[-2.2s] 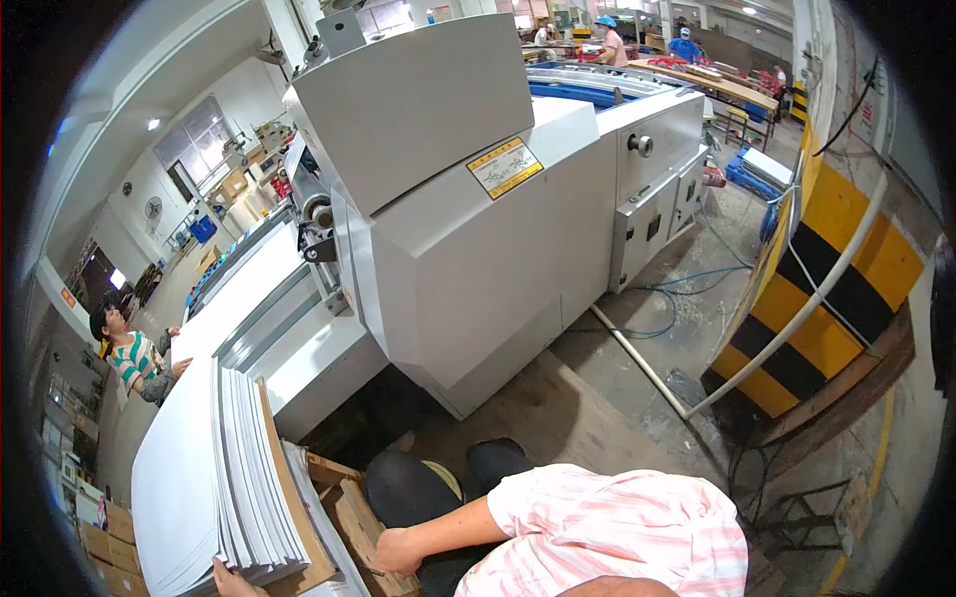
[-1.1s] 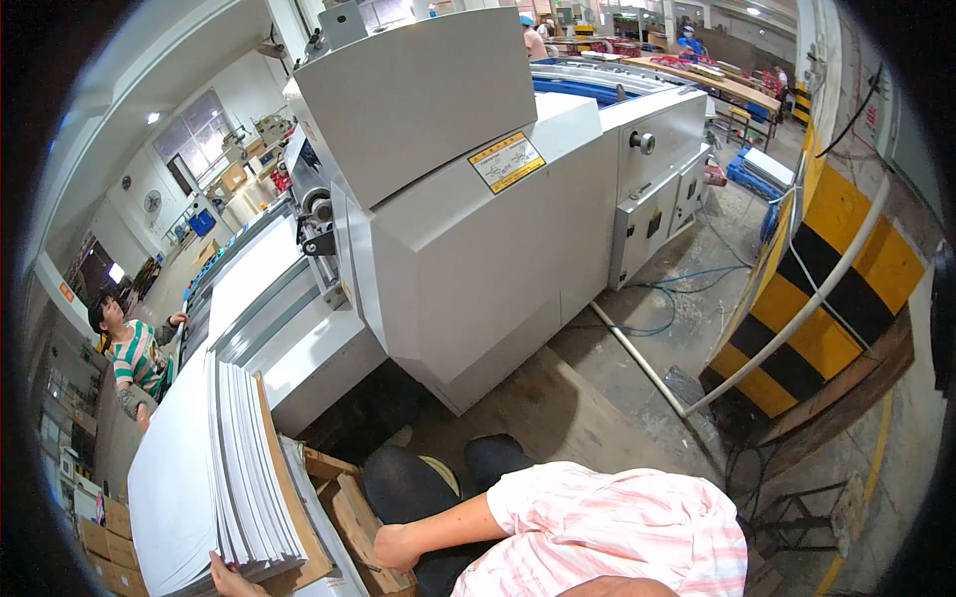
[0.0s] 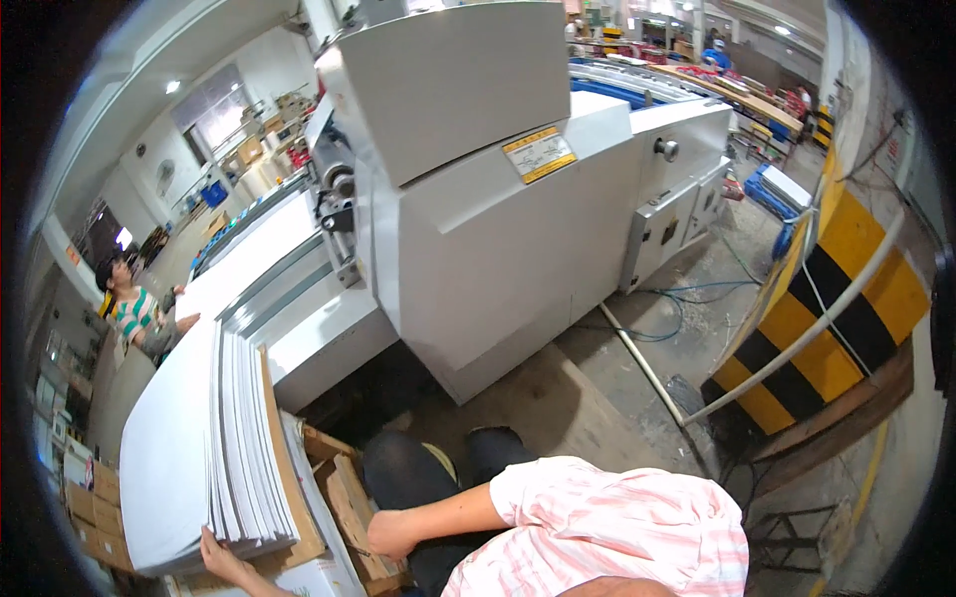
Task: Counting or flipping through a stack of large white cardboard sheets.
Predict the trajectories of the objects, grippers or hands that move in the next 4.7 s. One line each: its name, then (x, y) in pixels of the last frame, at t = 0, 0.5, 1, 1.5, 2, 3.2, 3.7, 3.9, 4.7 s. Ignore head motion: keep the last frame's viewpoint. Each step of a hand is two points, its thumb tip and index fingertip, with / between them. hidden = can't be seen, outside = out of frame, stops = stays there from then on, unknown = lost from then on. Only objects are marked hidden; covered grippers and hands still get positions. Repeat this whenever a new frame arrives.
bunch of large white cardboard sheets: (170, 437) (174, 451) (173, 470) (154, 493) (148, 495) (134, 498) (147, 505) (140, 501) (146, 496)
left hand: (201, 529)/(204, 525) (207, 529)/(212, 527) (210, 523)/(216, 520) (225, 521)/(229, 521) (210, 532)/(208, 517) (214, 520)/(228, 519) (217, 519)/(224, 516) (222, 518)/(215, 509) (212, 528)/(214, 527)
right hand: (390, 559)/(389, 545) outside outside (203, 516)/(199, 510) (207, 508)/(203, 507) (162, 474)/(174, 476) (209, 511)/(201, 506) (178, 481)/(187, 482) (221, 498)/(206, 506)

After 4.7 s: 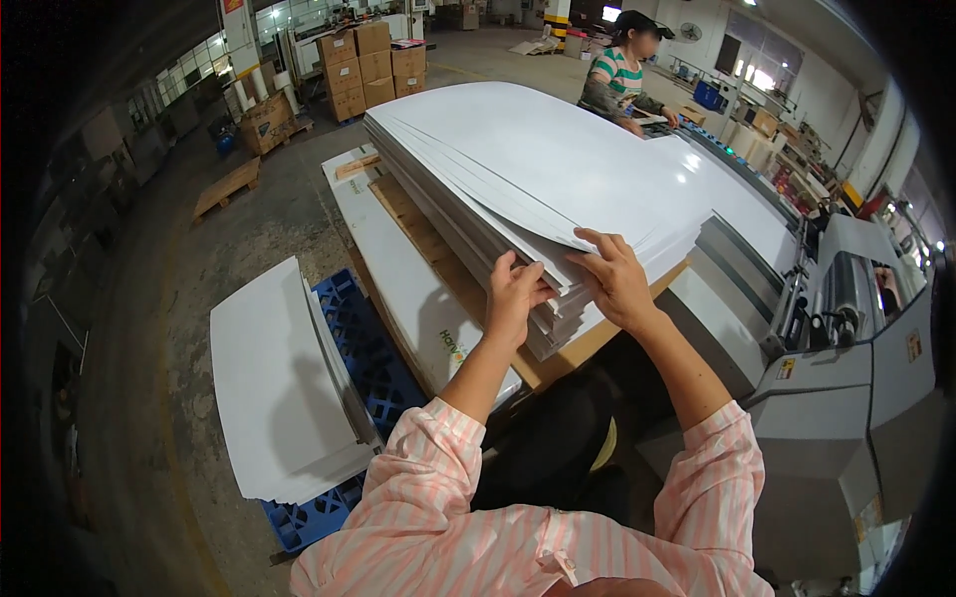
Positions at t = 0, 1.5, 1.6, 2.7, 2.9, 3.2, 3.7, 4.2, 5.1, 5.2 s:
left hand: (538, 261)/(523, 250) (533, 261)/(524, 248) (534, 261)/(525, 247) (537, 261)/(547, 266) (541, 257)/(550, 265) (535, 260)/(544, 261) (538, 254)/(546, 253) (554, 274)/(554, 289) (560, 283)/(559, 287) (554, 286)/(555, 285)
right hand: (588, 278)/(572, 256) (574, 268)/(574, 251) (574, 266)/(575, 250) (609, 186)/(593, 195) (584, 239)/(578, 229) (589, 266)/(553, 246) (572, 266)/(569, 247) (579, 260)/(590, 256) (583, 234)/(577, 223) (579, 252)/(573, 245)

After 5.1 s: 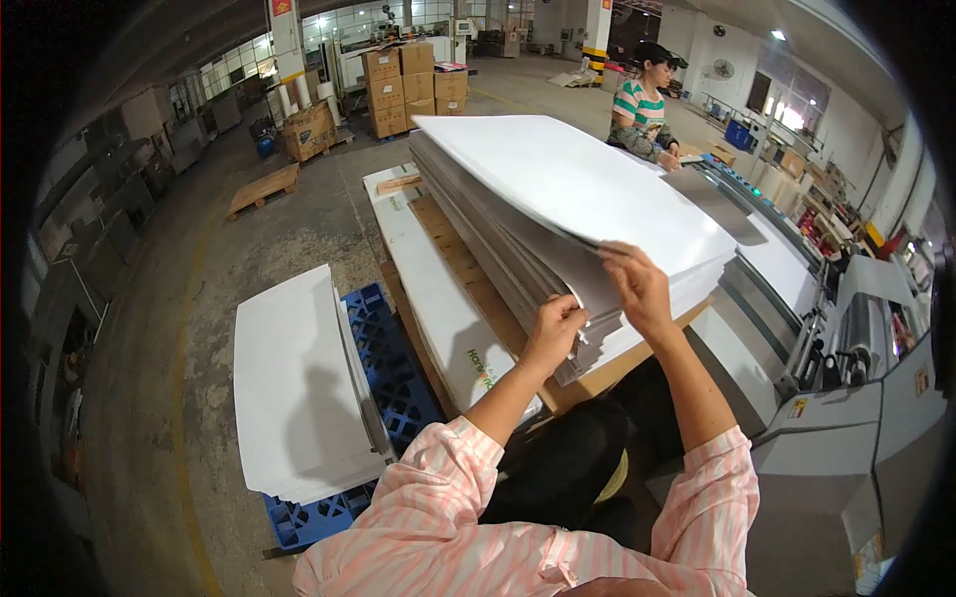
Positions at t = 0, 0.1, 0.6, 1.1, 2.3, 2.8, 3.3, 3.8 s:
left hand: (587, 311)/(586, 314) (582, 313)/(582, 312) (584, 313)/(583, 292) (560, 290)/(545, 274) (562, 293)/(559, 278) (564, 286)/(553, 277) (562, 289)/(559, 275) (569, 282)/(579, 292)
right hand: (612, 265)/(607, 254) (607, 282)/(602, 275) (632, 233)/(620, 245) (612, 306)/(588, 282) (611, 295)/(599, 276) (602, 304)/(598, 287) (608, 294)/(603, 277) (608, 280)/(605, 260)

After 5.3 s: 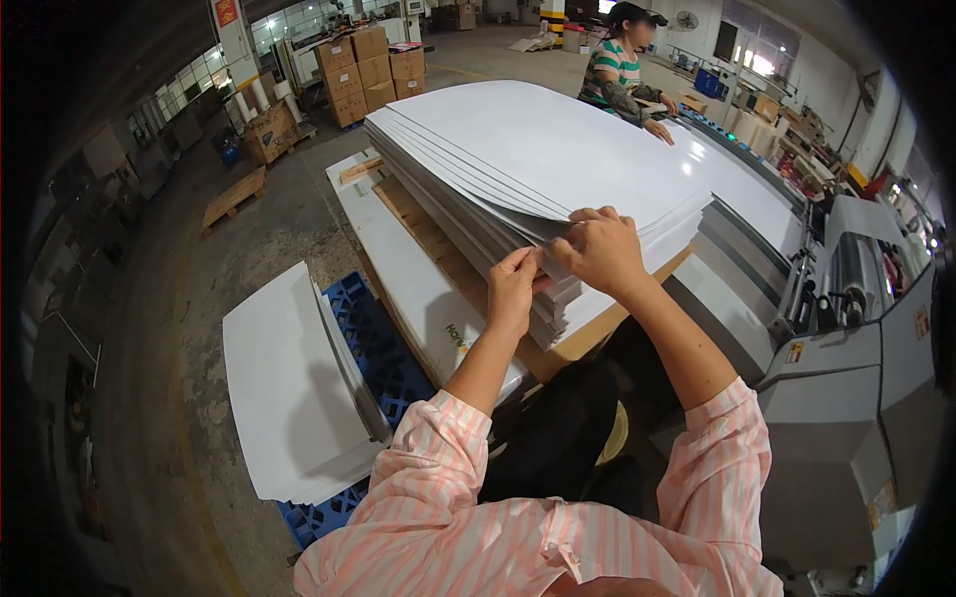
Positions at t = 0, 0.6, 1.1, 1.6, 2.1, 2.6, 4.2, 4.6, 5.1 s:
bunch of large white cardboard sheets: (535, 152) (523, 142) (525, 152) (537, 155) (516, 142) (520, 122) (534, 153) (532, 153) (539, 137)
left hand: (537, 249)/(549, 251) (545, 255)/(550, 264) (531, 250)/(544, 252) (539, 250)/(551, 252) (552, 261)/(558, 265) (551, 255)/(561, 268) (536, 255)/(535, 244) (530, 252)/(525, 241) (533, 255)/(518, 241)
right hand: (558, 249)/(574, 251) (568, 210)/(567, 204) (575, 251)/(561, 234) (565, 251)/(564, 244) (583, 227)/(591, 213) (610, 163)/(595, 178) (589, 261)/(565, 248) (564, 257)/(562, 237) (585, 196)/(582, 202)

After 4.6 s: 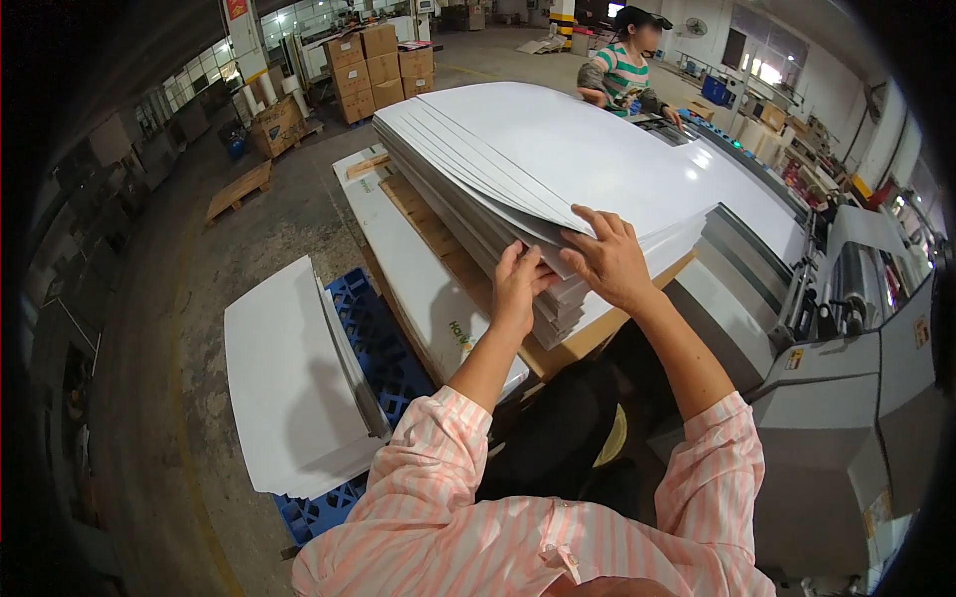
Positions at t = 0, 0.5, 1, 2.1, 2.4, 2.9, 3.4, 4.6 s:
bunch of large white cardboard sheets: (544, 154) (551, 138) (539, 153) (538, 148) (540, 123) (539, 153) stops
left hand: (538, 250)/(533, 240) (541, 254)/(526, 240) (542, 246)/(554, 251) (559, 256)/(565, 274) (558, 259)/(562, 275) (555, 253)/(564, 252) (559, 264)/(561, 255) (544, 246)/(527, 237)
right hand: (572, 257)/(570, 237) (594, 197)/(591, 203) (593, 256)/(569, 238) (582, 234)/(585, 223) (614, 174)/(607, 186) (574, 254)/(577, 235) (582, 247)/(578, 238) (569, 241)/(581, 246)

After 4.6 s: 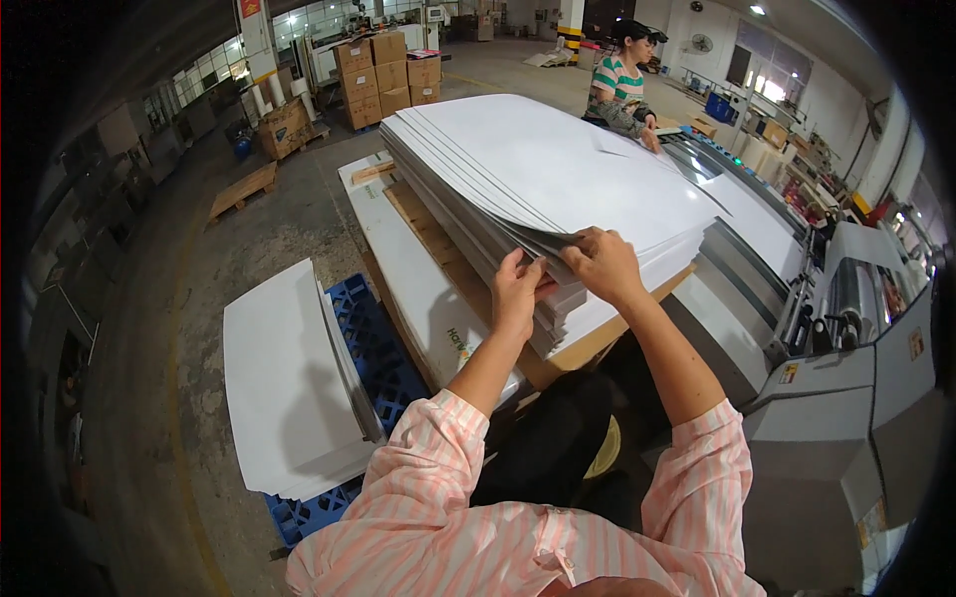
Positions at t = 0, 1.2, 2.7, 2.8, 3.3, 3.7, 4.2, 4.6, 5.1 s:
bunch of large white cardboard sheets: (547, 166) (543, 163) (546, 170) (545, 169) (548, 170) (573, 190) (607, 210) (614, 199) (616, 203)
left hand: (541, 258)/(526, 249) (552, 265)/(560, 259) (556, 274)/(561, 281) (556, 273)/(561, 280) (552, 272)/(556, 276) (533, 269)/(535, 274) (509, 246)/(509, 249) (497, 230)/(495, 234) (503, 230)/(502, 234)
right hand: (566, 254)/(578, 258) (577, 253)/(580, 242) (560, 246)/(560, 247) (560, 245)/(560, 248) (557, 256)/(546, 247) (637, 310)/(623, 299) (609, 449)/(605, 448) (598, 449)/(596, 444) (591, 450)/(586, 441)

